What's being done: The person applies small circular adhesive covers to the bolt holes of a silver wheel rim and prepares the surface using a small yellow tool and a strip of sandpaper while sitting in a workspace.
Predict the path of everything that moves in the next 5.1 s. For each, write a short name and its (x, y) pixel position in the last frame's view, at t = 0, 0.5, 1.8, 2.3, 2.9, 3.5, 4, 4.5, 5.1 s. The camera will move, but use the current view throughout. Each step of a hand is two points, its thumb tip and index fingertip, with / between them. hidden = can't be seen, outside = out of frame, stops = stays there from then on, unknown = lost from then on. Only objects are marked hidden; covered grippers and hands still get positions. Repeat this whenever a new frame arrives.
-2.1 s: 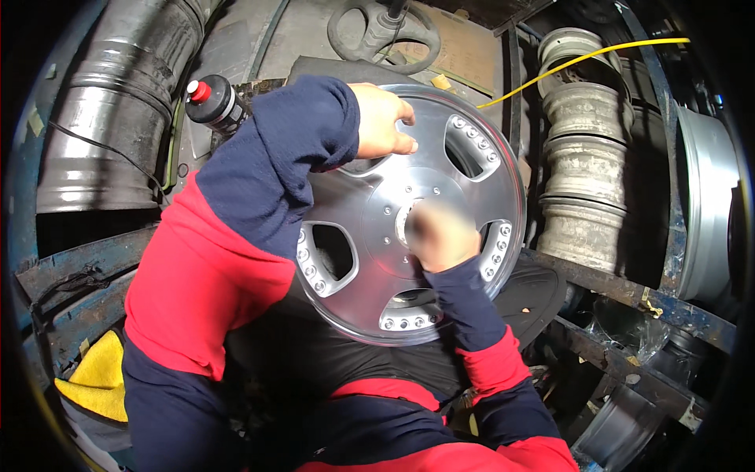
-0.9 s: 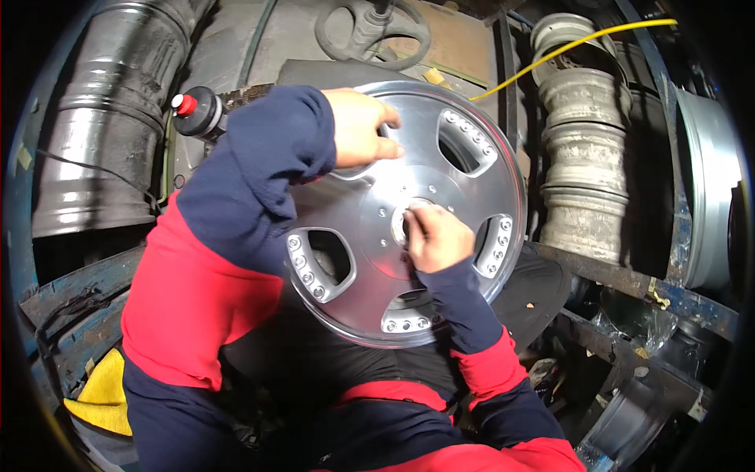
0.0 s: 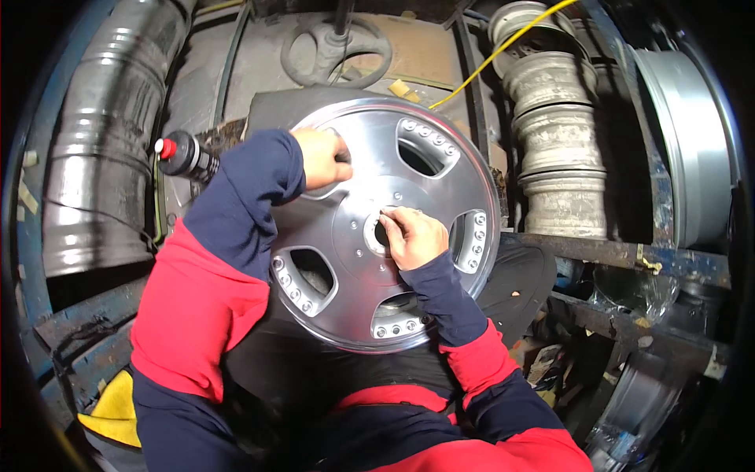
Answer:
silver five-spoke wheel rim: (377, 227) (364, 213) (380, 233) (391, 239) (386, 239) (385, 237) (386, 239) (384, 239) (391, 241)
small red and white sandpaper disc: (383, 212) (433, 179) (403, 160) (408, 233) (392, 232) (391, 227) (398, 231) (402, 228) (407, 231)
left hand: (351, 177)/(343, 161) (354, 194)/(327, 168) (352, 227)/(306, 224) (366, 198)/(338, 185) (368, 215)/(351, 195) (370, 216)/(357, 193) (373, 218)/(367, 190) (372, 221)/(366, 194) (374, 220)/(366, 198)
right hand: (395, 219)/(397, 213) (439, 193)/(438, 185) (405, 171)/(400, 163) (415, 232)/(415, 228) (395, 244)/(397, 231) (397, 239)/(397, 229) (397, 237)/(398, 230) (401, 238)/(401, 230) (405, 237)/(408, 234)

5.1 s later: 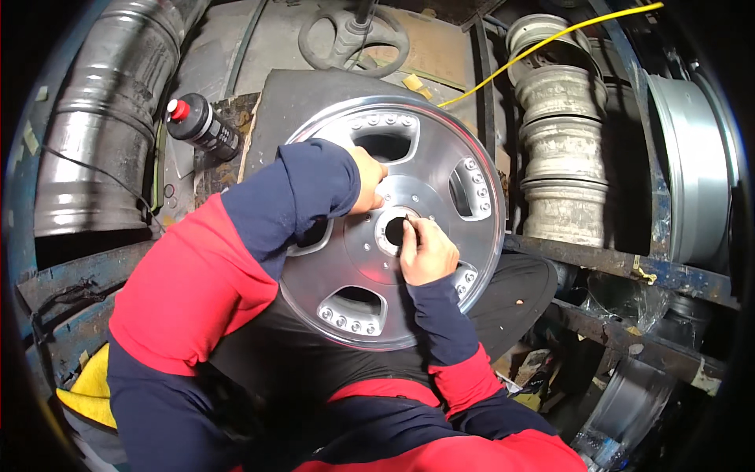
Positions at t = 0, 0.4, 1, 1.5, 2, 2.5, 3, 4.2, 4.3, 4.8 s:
small red and white sandpaper disc: (408, 217) (402, 208) (394, 208) (386, 213) (385, 214) (384, 215) (401, 211) (434, 238) (425, 238) (422, 241)
left hand: (377, 202)/(369, 180) (377, 203)/(370, 181) (377, 202)/(370, 179) (377, 200)/(372, 174) (377, 196)/(369, 172) (376, 195)/(371, 167) (378, 198)/(375, 169) (331, 223)/(380, 193) (323, 226)/(372, 192) (333, 272)/(351, 213)
right hand: (406, 222)/(408, 220) (405, 218)/(408, 216) (399, 218)/(401, 213) (395, 222)/(396, 217) (395, 230)/(391, 217) (398, 236)/(387, 219) (404, 223)/(401, 213) (431, 237)/(433, 240) (422, 238)/(423, 245) (412, 238)/(419, 234)

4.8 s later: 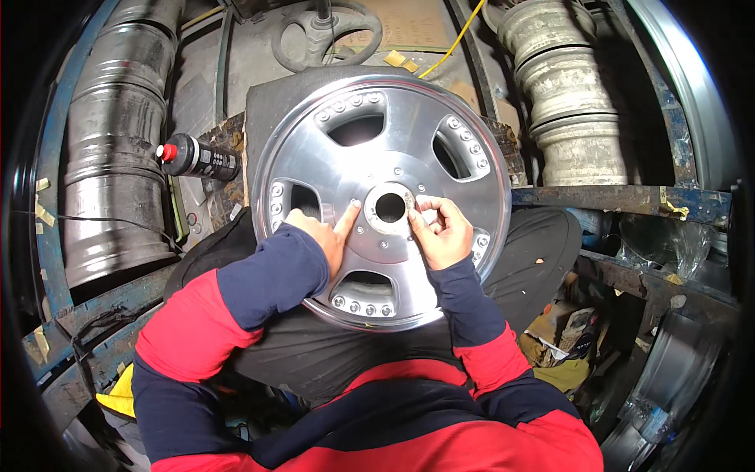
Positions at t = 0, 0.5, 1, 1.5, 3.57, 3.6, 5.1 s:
small red and white sandpaper disc: (425, 215) (423, 209) (448, 194) (452, 191) (396, 198) (392, 205) (398, 194)
left hand: (341, 262)/(349, 202) (379, 239)/(384, 186) (379, 227)/(389, 189) (342, 230)/(306, 221) (344, 210)/(320, 206) (343, 209)/(319, 206) (345, 220)/(334, 203)
right hand: (413, 214)/(421, 209) (419, 212)/(425, 200) (443, 203)/(448, 183) (447, 196)/(455, 180) (408, 219)/(394, 203) (406, 223)/(392, 207) (407, 211)/(402, 200)

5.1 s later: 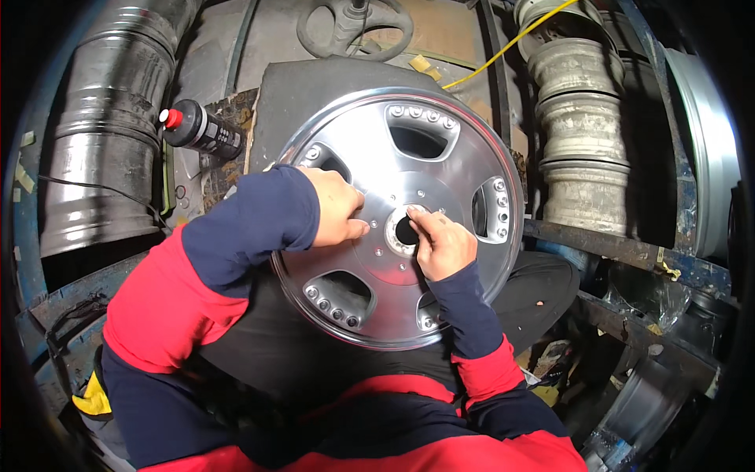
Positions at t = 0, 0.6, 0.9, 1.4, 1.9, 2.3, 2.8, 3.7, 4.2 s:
small red and white sandpaper disc: (412, 210) (414, 213) (418, 216) (414, 214) (414, 214) (409, 212) (454, 195) (437, 173) (431, 170)
left hand: (358, 231)/(346, 209) (363, 232)/(352, 210) (367, 231)/(356, 208) (368, 232)/(360, 207) (368, 230)/(363, 205) (371, 232)/(364, 206) (373, 230)/(368, 206) stops
right hand: (418, 229)/(415, 217) (423, 228)/(418, 217) (422, 226)/(418, 215) (421, 227)/(416, 216) (419, 225)/(416, 214) (417, 225)/(412, 213) (438, 219)/(450, 198) (433, 212)/(435, 174) (431, 210)/(432, 174)

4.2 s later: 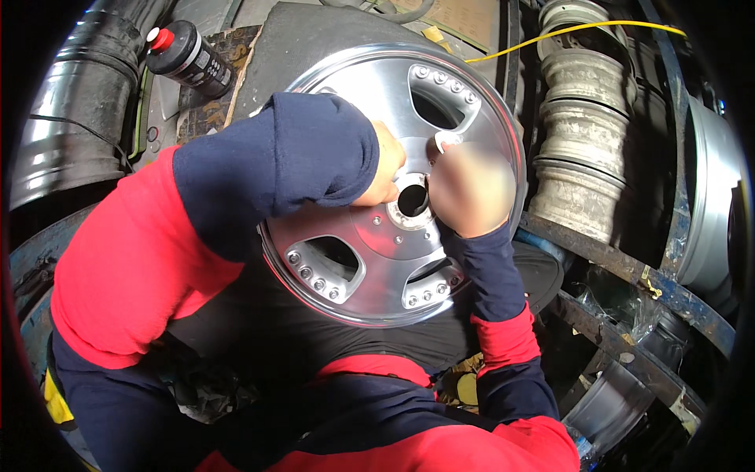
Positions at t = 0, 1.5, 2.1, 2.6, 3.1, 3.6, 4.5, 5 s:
small red and white sandpaper disc: (447, 140) (474, 163) (510, 198) (443, 213) (441, 211) (425, 192) (421, 184) (422, 185)
left hand: (385, 192)/(377, 162) (374, 219)/(385, 198) (376, 241)/(394, 215) (358, 232)/(393, 199) (387, 220)/(417, 186) (373, 230)/(388, 199) (367, 238)/(373, 214) (368, 236)/(381, 207)
right hand: (437, 181)/(449, 144) (434, 210)/(473, 164) (482, 219)/(510, 200) (441, 217)/(444, 214) (435, 219)/(444, 203) (423, 206)/(428, 194) (425, 211)/(423, 193) (427, 212)/(425, 196)

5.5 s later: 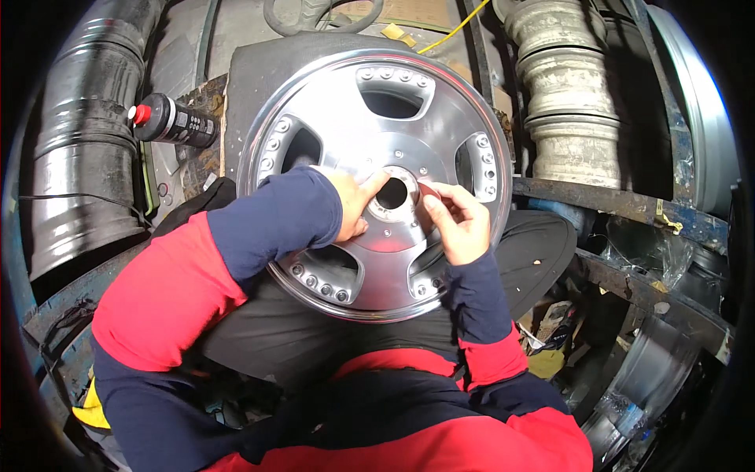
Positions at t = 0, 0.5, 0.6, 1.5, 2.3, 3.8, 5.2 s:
small red and white sandpaper disc: (428, 194) (426, 191) (417, 194) (391, 178) (398, 183) (400, 179) (392, 176)
left hand: (357, 229)/(379, 168) (357, 225)/(376, 198) (356, 228)/(375, 201) (358, 242)/(375, 213) (359, 245)/(379, 208) (357, 235)/(371, 201) (354, 235)/(371, 199)
right hand: (422, 202)/(422, 186) (422, 197)/(423, 191) (414, 201)/(417, 193) (400, 194)/(396, 182) (403, 196)/(398, 184) (406, 191)/(399, 178) (404, 193)/(395, 179)

